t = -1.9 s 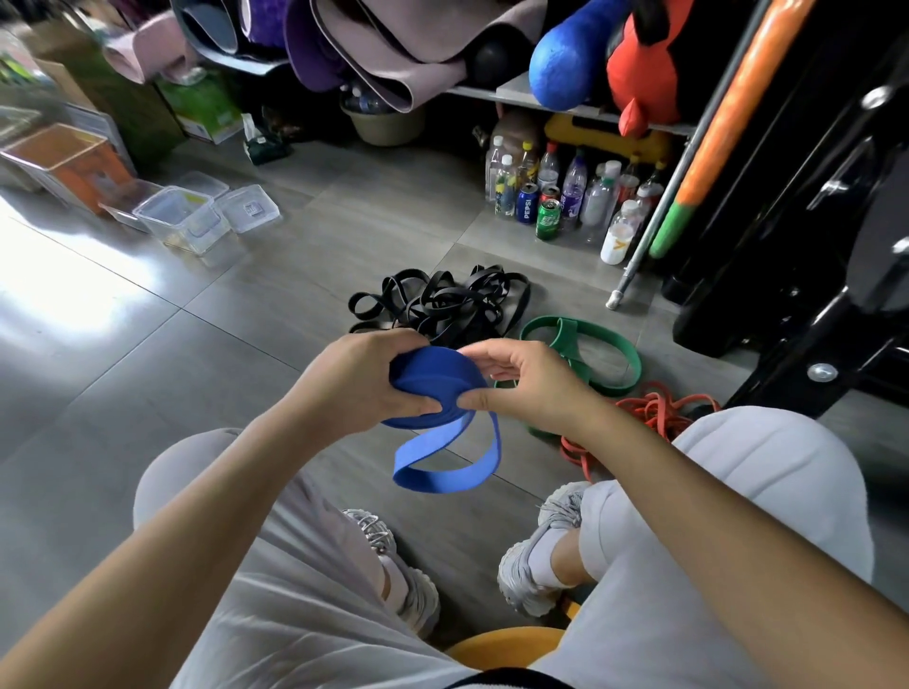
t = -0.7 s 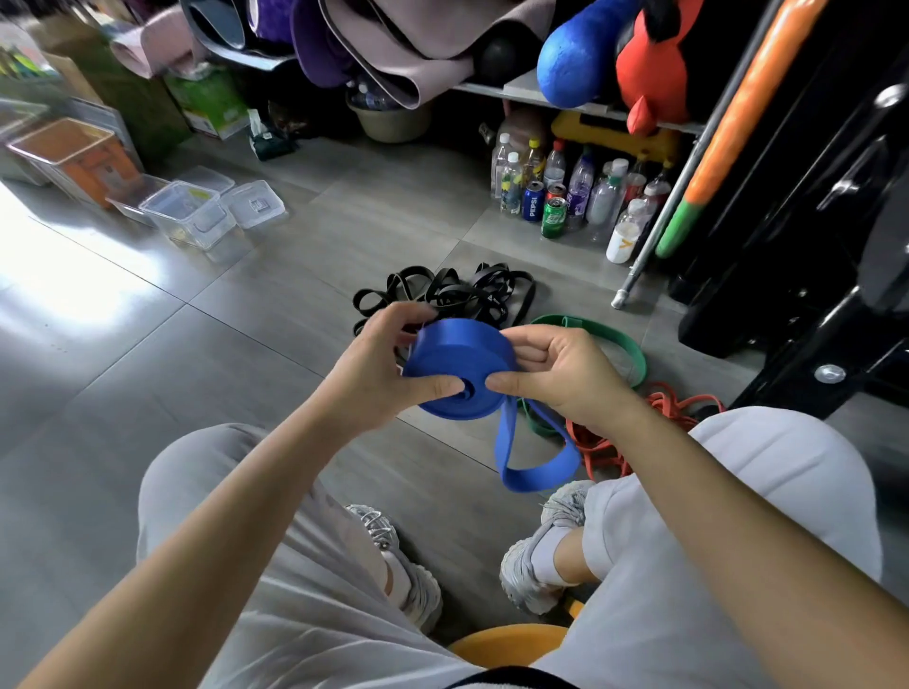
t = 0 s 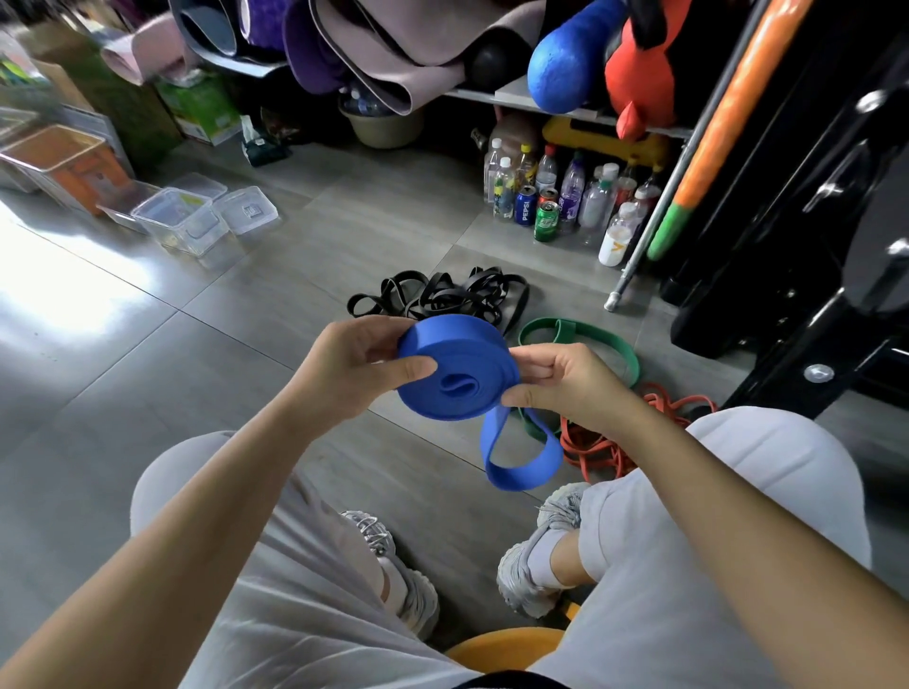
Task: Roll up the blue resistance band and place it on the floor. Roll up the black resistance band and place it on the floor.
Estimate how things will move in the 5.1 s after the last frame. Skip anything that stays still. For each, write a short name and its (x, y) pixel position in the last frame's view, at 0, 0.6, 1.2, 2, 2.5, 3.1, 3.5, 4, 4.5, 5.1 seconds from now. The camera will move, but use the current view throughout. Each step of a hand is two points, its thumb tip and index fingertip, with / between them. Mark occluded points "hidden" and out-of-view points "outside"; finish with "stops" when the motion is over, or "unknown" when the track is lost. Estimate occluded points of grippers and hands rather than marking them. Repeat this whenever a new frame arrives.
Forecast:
blue resistance band: (457, 372) (469, 390) (454, 349) (423, 287) (364, 258) (366, 372) (367, 395) (366, 394) (357, 400) (350, 380)
wide black resistance band: (476, 296) (476, 296) (476, 296) (476, 296) (476, 296) (476, 296) (476, 296) (476, 296) (445, 291) (450, 249)
left hand: (443, 371)/(442, 340) (460, 397)/(478, 321) (457, 357)/(430, 297) (418, 280)/(387, 271) (348, 240)/(344, 245) (355, 375)/(347, 363) (382, 422)/(343, 386) (385, 444)/(386, 396) (350, 438)/(372, 421) (400, 356)/(400, 332)
right hand: (502, 403)/(488, 355) (484, 399)/(474, 359) (495, 367)/(514, 346) (452, 307)/(467, 271) (364, 250)/(390, 256) (370, 374)/(386, 363) (371, 396)/(388, 393) (426, 371)/(420, 357) (451, 361)/(454, 348) (473, 271)/(481, 257)

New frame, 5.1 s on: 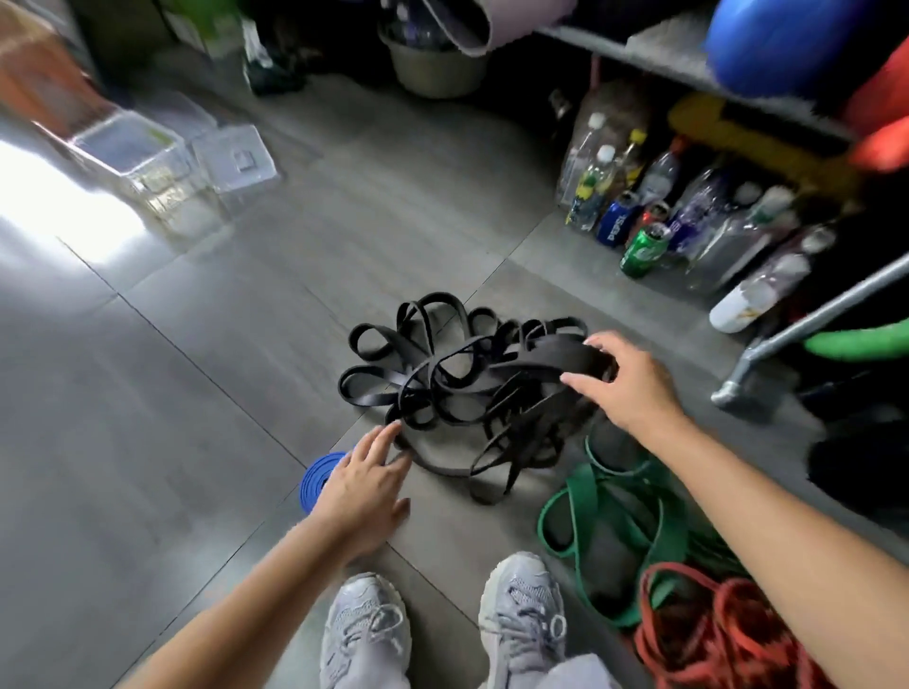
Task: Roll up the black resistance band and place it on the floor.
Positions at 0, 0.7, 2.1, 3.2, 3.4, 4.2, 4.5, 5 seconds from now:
wide black resistance band: (551, 376) outside hidden hidden hidden hidden hidden hidden
left hand: (412, 493)/(417, 441) (586, 508)/(508, 331) unknown

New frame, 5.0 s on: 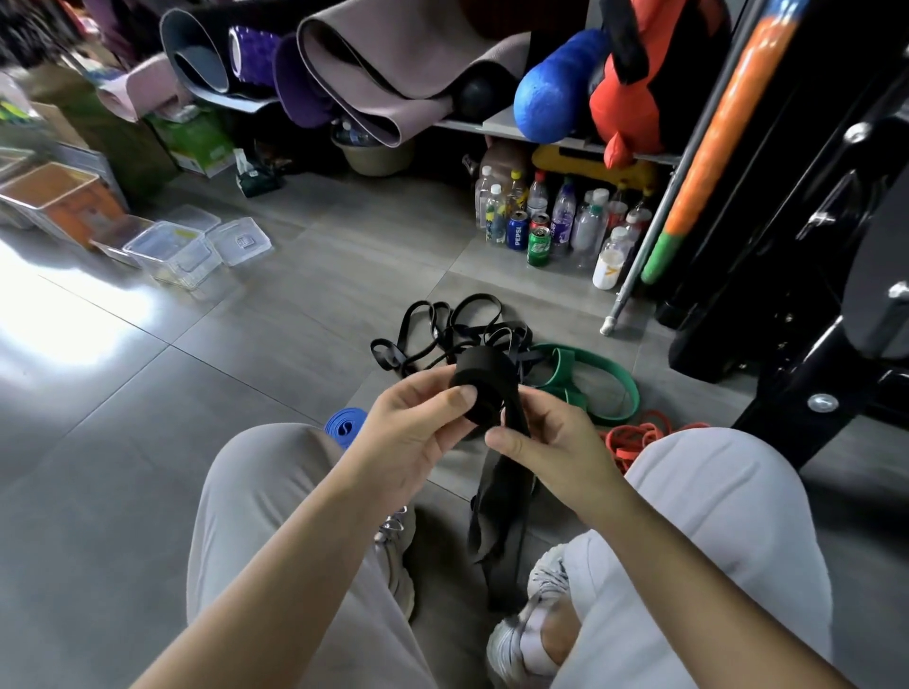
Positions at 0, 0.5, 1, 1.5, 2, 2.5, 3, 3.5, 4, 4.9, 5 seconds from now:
wide black resistance band: (487, 389) (485, 440) (483, 444) (489, 471) (495, 459) (485, 421) (480, 414) (465, 373) (459, 354) (462, 365) (447, 336)
left hand: (475, 394)/(490, 378) (475, 457)/(493, 391) (491, 472)/(486, 426) (490, 491)/(491, 437) (487, 470)/(504, 437) (469, 434)/(476, 393) (484, 434)/(478, 390) (475, 401)/(466, 353) (471, 386)/(462, 331) (469, 383)/(467, 346) (457, 355)/(450, 318)
right hand: (482, 437)/(482, 397) (479, 466)/(474, 443) (492, 484)/(484, 431) (484, 494)/(472, 454) (494, 489)/(492, 434) (501, 463)/(494, 417) (480, 444)/(474, 396) (495, 419)/(489, 363) (497, 393)/(480, 348) (486, 428)/(481, 392) (493, 421)/(490, 402)

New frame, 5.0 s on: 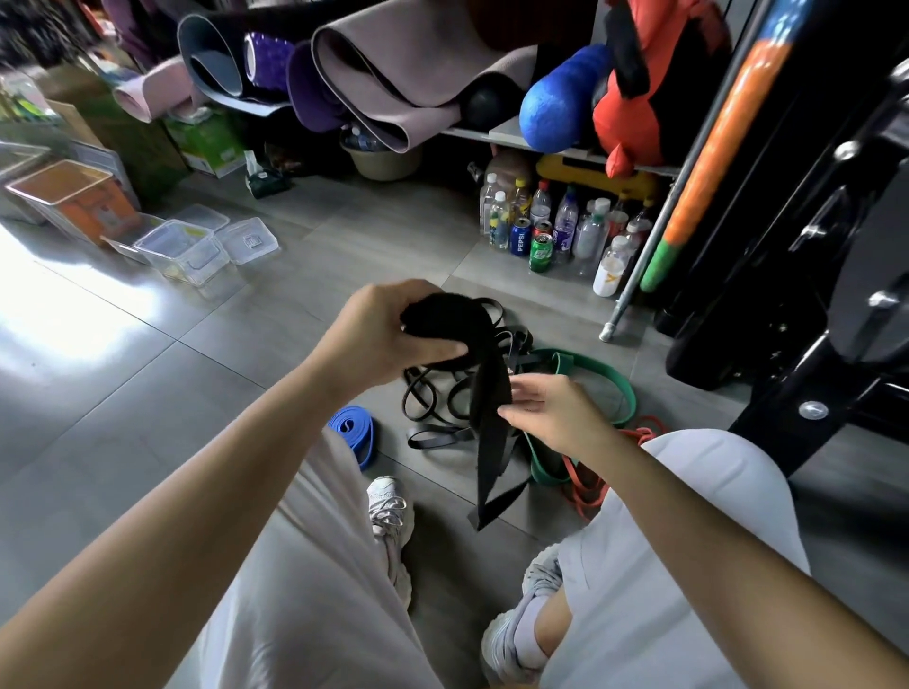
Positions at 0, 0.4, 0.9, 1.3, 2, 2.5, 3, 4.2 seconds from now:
wide black resistance band: (452, 332) (425, 202) (363, 67) (324, 100) (185, 92) (210, 229) (371, 336) (480, 301)
left hand: (461, 350)/(456, 314) (439, 213)/(426, 168) (383, 54)/(351, 24) (336, 80)/(309, 49) (189, 62)/(155, 49) (227, 224)/(200, 207) (376, 346)/(372, 314) (454, 318)/(455, 285)
right hand: (493, 415)/(490, 398) (472, 359)/(485, 352) (525, 260)/(528, 270) (587, 351)/(581, 338) (599, 441)/(615, 444) (673, 448)/(686, 436) (540, 417)/(553, 400) (504, 330)/(494, 293)

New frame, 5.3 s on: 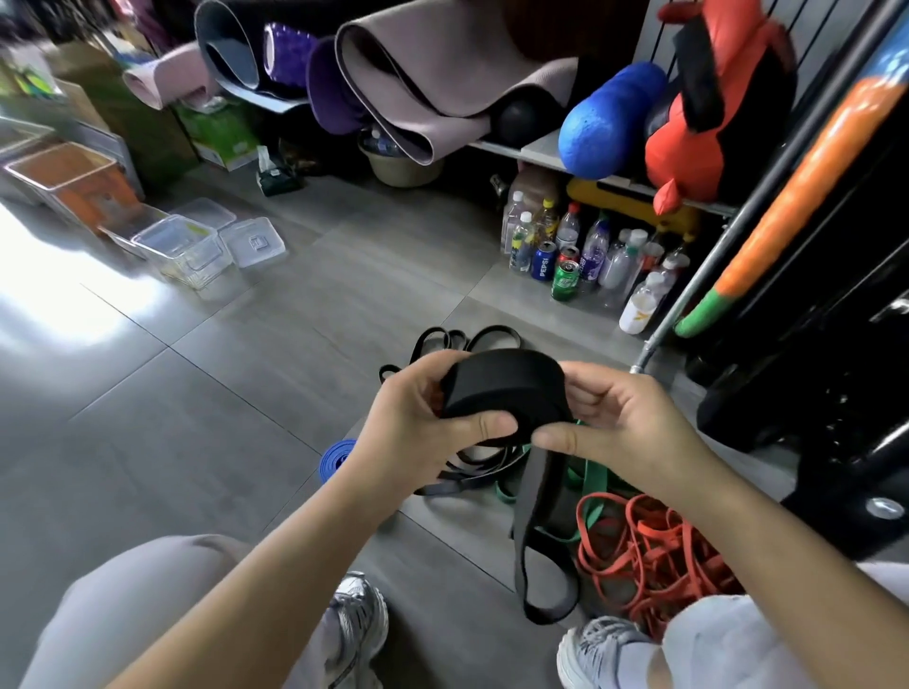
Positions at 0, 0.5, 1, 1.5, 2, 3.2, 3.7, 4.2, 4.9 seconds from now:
wide black resistance band: (506, 398) (519, 457) (517, 395) (516, 471) (506, 425) (508, 454) (495, 417) (505, 412) (515, 489)
left hand: (519, 430)/(502, 373) (523, 471)/(516, 418) (516, 425)/(496, 374) (515, 484)/(506, 438) (507, 453)/(507, 390) (517, 467)/(501, 422) (501, 449)/(480, 382) (515, 447)/(496, 381) (518, 504)/(506, 442)
right hand: (531, 442)/(513, 370) (514, 487)/(505, 438) (533, 456)/(526, 396) (510, 500)/(511, 461) (545, 462)/(530, 401) (515, 487)/(509, 436) (534, 453)/(530, 381) (525, 471)/(527, 413) (521, 508)/(503, 471)

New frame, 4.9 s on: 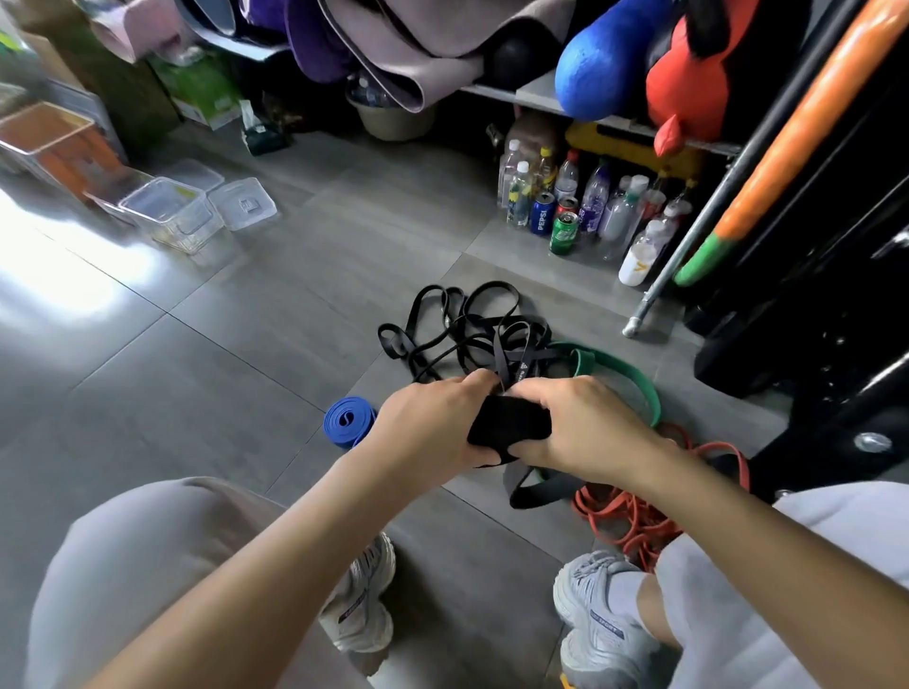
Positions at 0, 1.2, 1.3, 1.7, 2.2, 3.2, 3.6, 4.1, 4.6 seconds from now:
wide black resistance band: (507, 425) (528, 415) (528, 414) (522, 381) (533, 434) (524, 381) (498, 338) (435, 319) (380, 305)
left hand: (510, 438)/(499, 381) (518, 427)/(503, 378) (520, 417)/(500, 378) (508, 397)/(501, 355) (536, 457)/(528, 368) (536, 395)/(505, 354) (504, 338)/(476, 326) (425, 317)/(419, 314) (370, 301)/(372, 312)
right hand: (514, 442)/(496, 409) (528, 437)/(514, 391) (528, 434)/(517, 388) (569, 427)/(550, 368) (541, 451)/(535, 410) (591, 396)/(569, 349) (549, 362)/(550, 327) (491, 336)/(508, 321) (403, 297)/(422, 291)

